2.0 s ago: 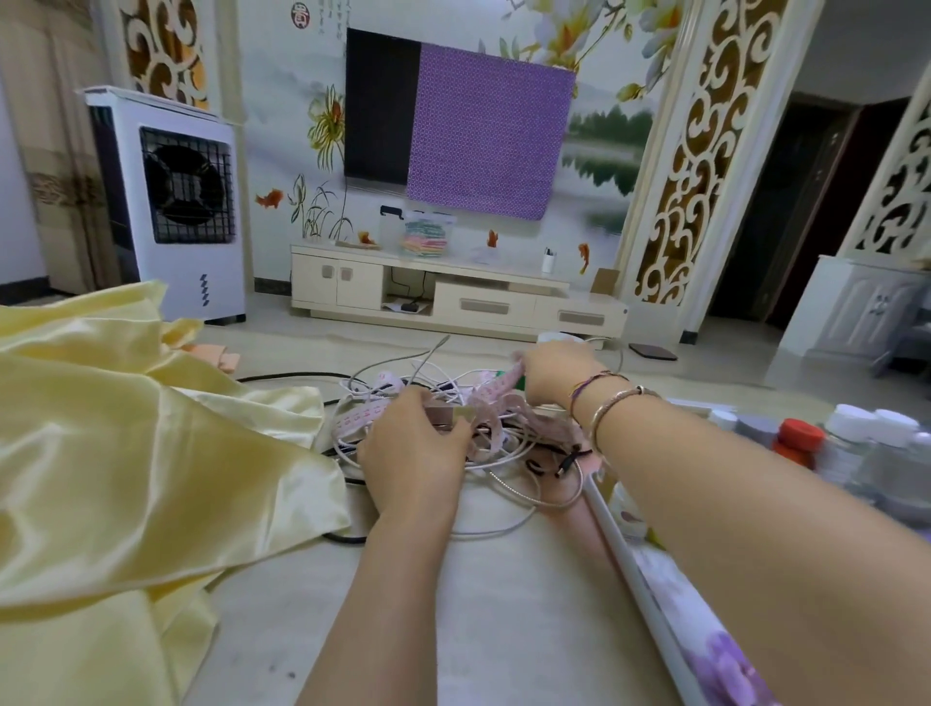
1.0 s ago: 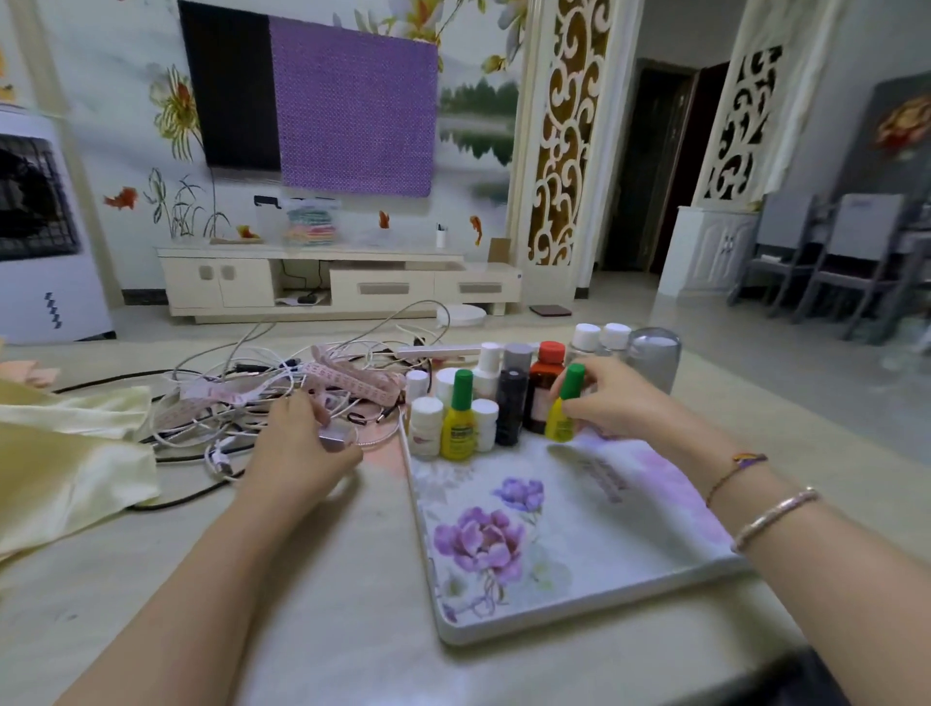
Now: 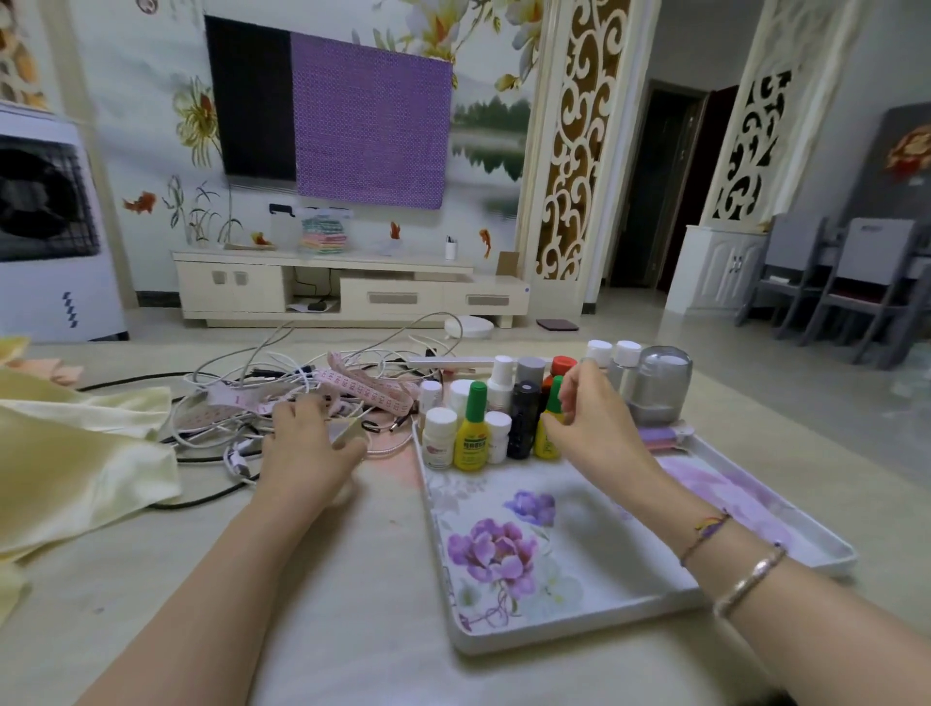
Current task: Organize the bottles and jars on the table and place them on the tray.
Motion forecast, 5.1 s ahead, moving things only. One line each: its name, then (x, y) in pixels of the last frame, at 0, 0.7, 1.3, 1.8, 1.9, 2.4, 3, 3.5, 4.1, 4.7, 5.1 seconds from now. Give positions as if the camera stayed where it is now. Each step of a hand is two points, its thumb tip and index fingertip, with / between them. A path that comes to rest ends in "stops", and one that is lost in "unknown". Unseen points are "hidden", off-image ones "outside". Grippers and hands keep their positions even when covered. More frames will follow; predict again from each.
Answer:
tiny white bottle: hidden hidden (375, 333) (607, 415) (587, 425) (572, 434) stops
small white box with gold top: (342, 432) (296, 424) (351, 415) (380, 444) (379, 444) (381, 444) (383, 409) (472, 436) (606, 421) (593, 427) (584, 435)
left hand: (360, 439)/(323, 407) (291, 431)/(278, 406) (351, 422)/(343, 405) (395, 454)/(395, 435) (392, 456)/(394, 436) (393, 457)/(394, 434) (428, 418)/(365, 370) (509, 473)/(470, 351) (417, 427)/(426, 426) (417, 440)/(415, 434) (406, 434)/(408, 429)
right hand: (551, 414)/(563, 399) (340, 398)/(328, 379) (366, 331)/(378, 333) (591, 425)/(605, 418) (586, 433)/(591, 432) (569, 422)/(583, 414) (560, 407)/(558, 406) (493, 434)/(489, 419) (630, 415)/(622, 404) (611, 413)/(607, 397) (600, 412)/(588, 414)

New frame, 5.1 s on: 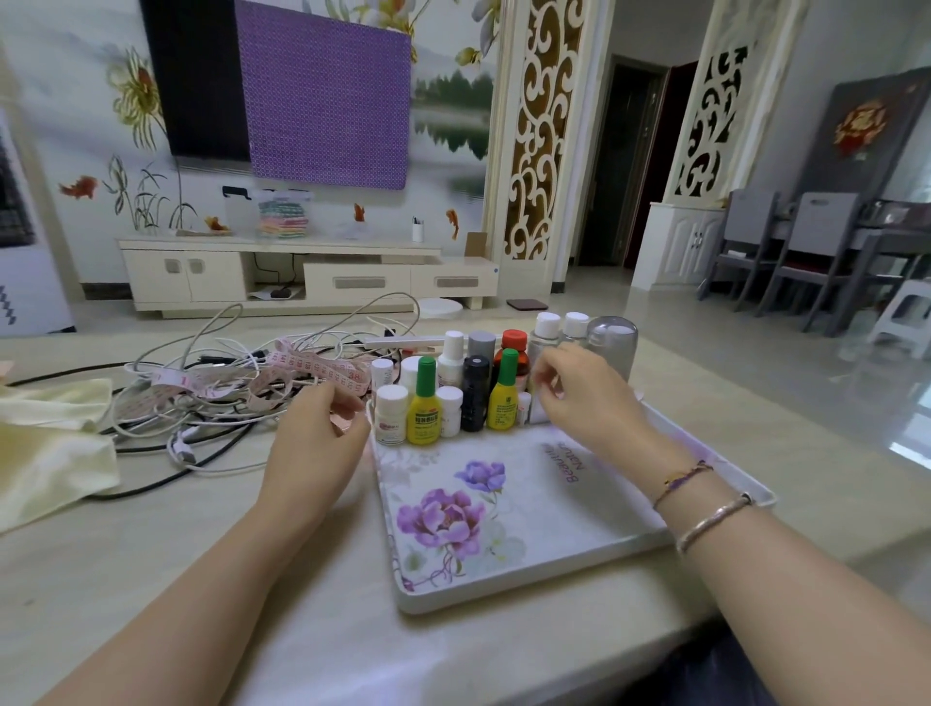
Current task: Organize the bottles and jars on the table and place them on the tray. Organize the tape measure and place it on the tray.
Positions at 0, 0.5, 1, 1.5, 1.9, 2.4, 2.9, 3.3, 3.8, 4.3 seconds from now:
pink tape measure: (303, 367) (303, 367) (303, 367) (130, 401) (129, 376) (133, 414) (133, 448) (29, 440) (19, 443) (120, 446)
left hand: (358, 412)/(360, 407) (68, 413)/(82, 413) outside (67, 422)/(43, 349) (69, 385)/(75, 402) outside (129, 399)/(164, 431) outside outside outside
right hand: (550, 382)/(538, 385) (253, 433)/(222, 439) (165, 425)/(150, 401) (115, 393)/(116, 401) (99, 345)/(112, 354) (165, 431)/(175, 440) (155, 393)/(166, 382) (159, 434)/(173, 419) outside (169, 428)/(224, 432)

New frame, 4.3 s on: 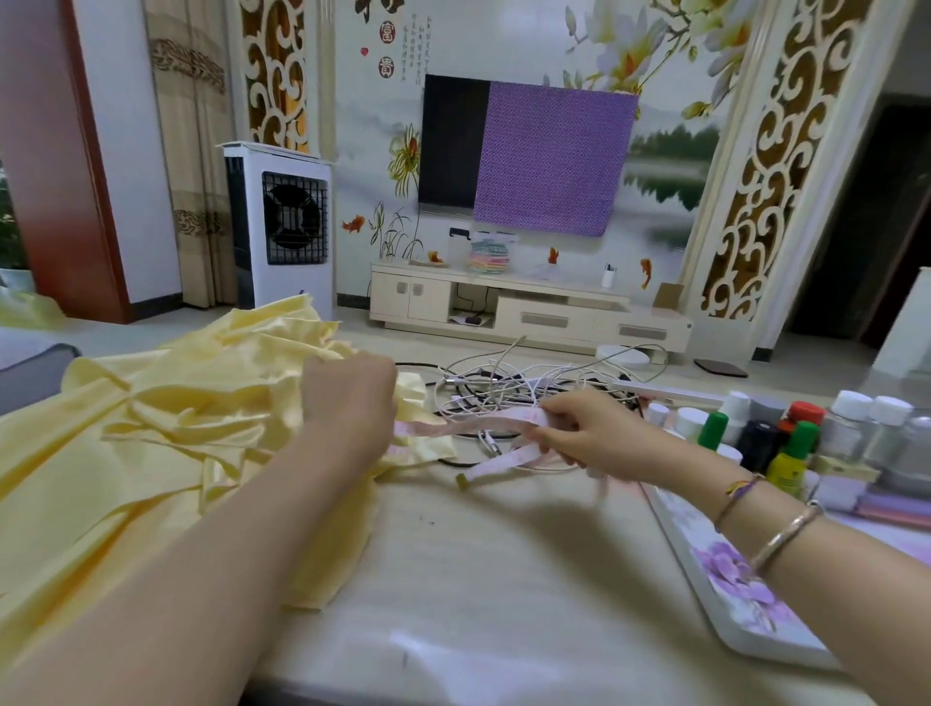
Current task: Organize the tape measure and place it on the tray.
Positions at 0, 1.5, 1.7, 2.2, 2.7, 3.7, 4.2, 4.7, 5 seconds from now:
pink tape measure: (480, 429) (501, 447) (514, 437) (531, 445) (499, 446) (508, 428) (498, 446) (493, 516) (501, 520)
left hand: (382, 378)/(373, 392) (436, 390)/(422, 421) (384, 427)/(398, 429) (512, 429)/(512, 441) (437, 422)/(441, 416) (440, 426)/(463, 434) (428, 429)/(455, 439) (506, 443)/(466, 474) (512, 460)/(500, 467)
right hand: (523, 426)/(564, 439) (538, 431)/(571, 449) (552, 420)/(566, 442) (528, 446)/(541, 468) (547, 448)/(548, 458) (590, 435)/(587, 424) (598, 402)/(601, 428) (545, 442)/(536, 449) (547, 459)/(552, 435)

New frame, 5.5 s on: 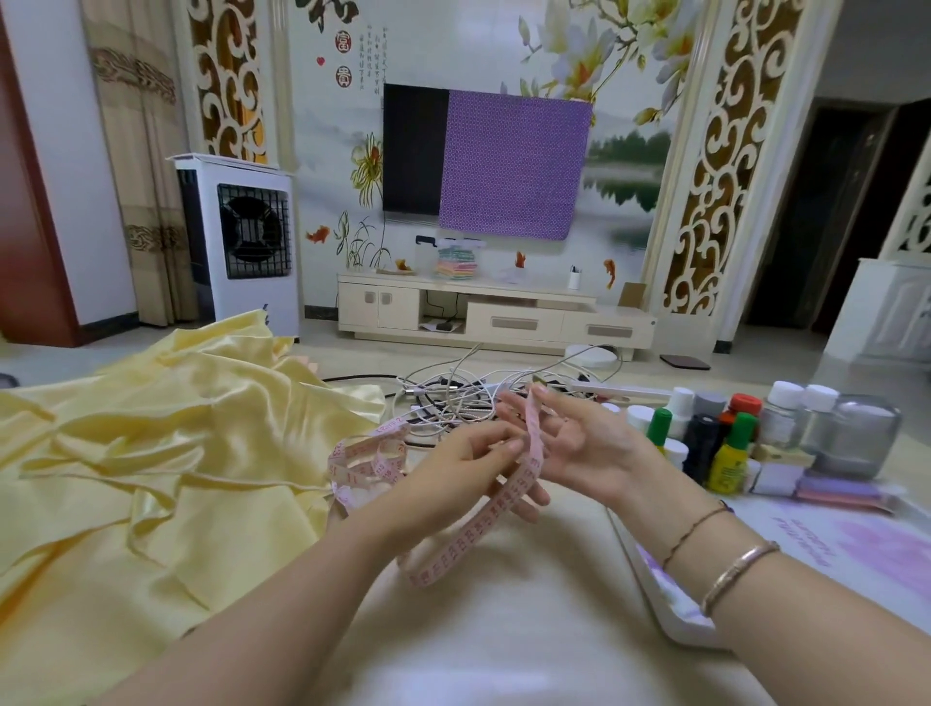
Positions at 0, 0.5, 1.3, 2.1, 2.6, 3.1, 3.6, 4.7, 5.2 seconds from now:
pink tape measure: (487, 509) (492, 426) (530, 393) (531, 304) (537, 407) (492, 351) (430, 448) (552, 448) (557, 442)
left hand: (521, 439)/(540, 457) (529, 391)/(516, 424) (543, 364)/(514, 391) (446, 288)/(458, 323) (522, 210)/(543, 239) (353, 290)/(371, 289) (283, 410)/(288, 417) (574, 496)/(547, 454) (536, 474)/(546, 496)
right hand: (525, 391)/(502, 398) (558, 413)/(567, 418) (562, 440)/(555, 411) (605, 393)/(598, 392) (498, 466)/(495, 468) (583, 401)/(603, 428) (518, 464)/(553, 478) (558, 408)/(524, 426) (555, 416)/(546, 428)

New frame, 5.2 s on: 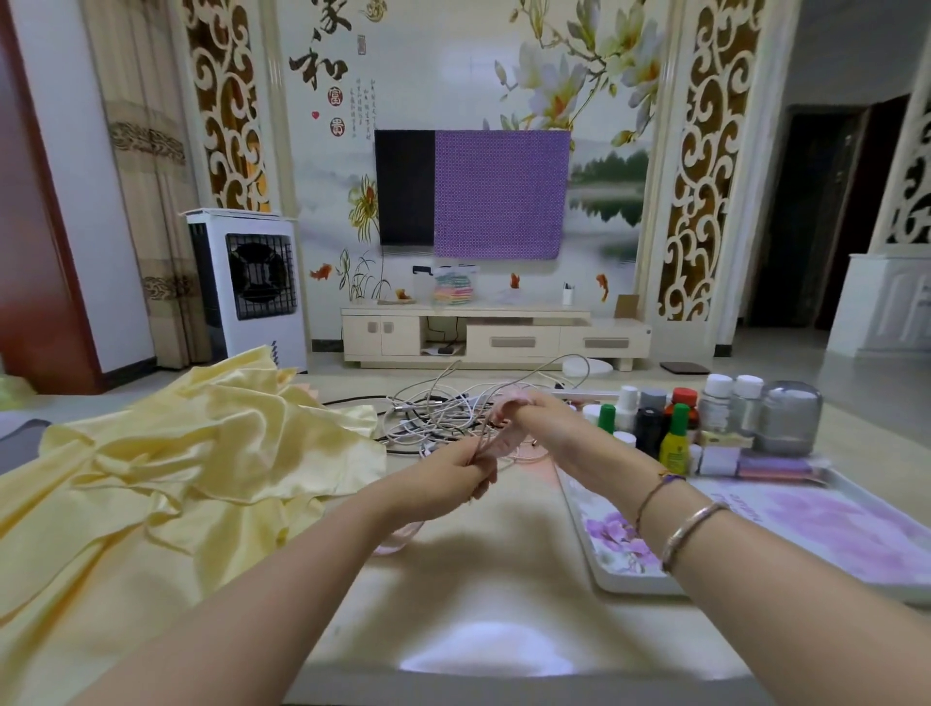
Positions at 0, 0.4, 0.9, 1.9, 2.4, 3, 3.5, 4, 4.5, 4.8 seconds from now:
pink tape measure: (502, 434) (508, 404) (460, 493) (450, 514) (445, 514) (447, 505) (582, 450) (803, 436) (802, 445) (796, 452)
left hand: (487, 462)/(492, 477) (492, 431)/(500, 420) (417, 499)/(441, 485) (441, 514)/(448, 476) (426, 510)/(421, 503) (447, 513)/(426, 501) (564, 426)/(564, 443) (762, 413)/(769, 426) (770, 422)/(765, 422) (733, 466)/(746, 450)
right hand: (502, 414)/(492, 422) (534, 396)/(541, 402) (482, 482)/(486, 476) (464, 516)/(447, 485) (471, 500)/(463, 505) (481, 502)/(457, 492) (608, 464)/(604, 458) (827, 423)/(821, 425) (809, 442)/(820, 426) (801, 449)/(831, 433)

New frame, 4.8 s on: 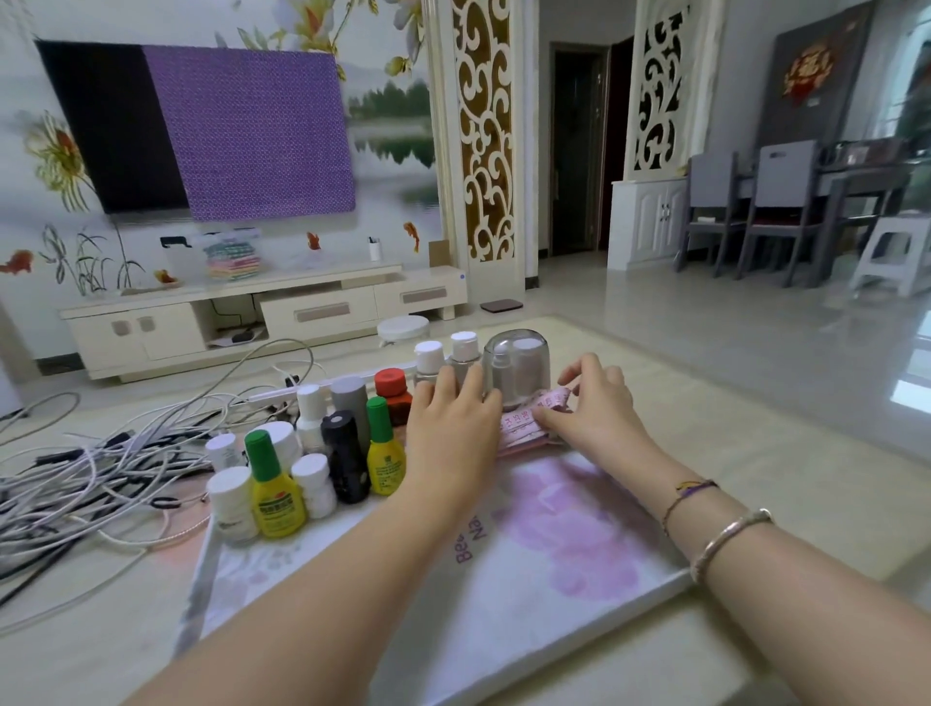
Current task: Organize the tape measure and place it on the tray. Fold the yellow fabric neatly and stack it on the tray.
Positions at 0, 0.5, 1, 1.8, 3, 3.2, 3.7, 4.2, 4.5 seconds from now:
pink tape measure: (529, 418) (533, 415) (534, 409) (524, 459) hidden hidden hidden hidden hidden
left hand: (466, 454)/(475, 432) (474, 453)/(485, 440) (477, 463)/(481, 447) (471, 516)/(474, 503) outside outside outside outside outside
right hand: (536, 410)/(563, 383) (544, 417)/(554, 395) (541, 421)/(559, 397) (560, 467)/(548, 450) outside outside outside (75, 562)/(113, 540) outside

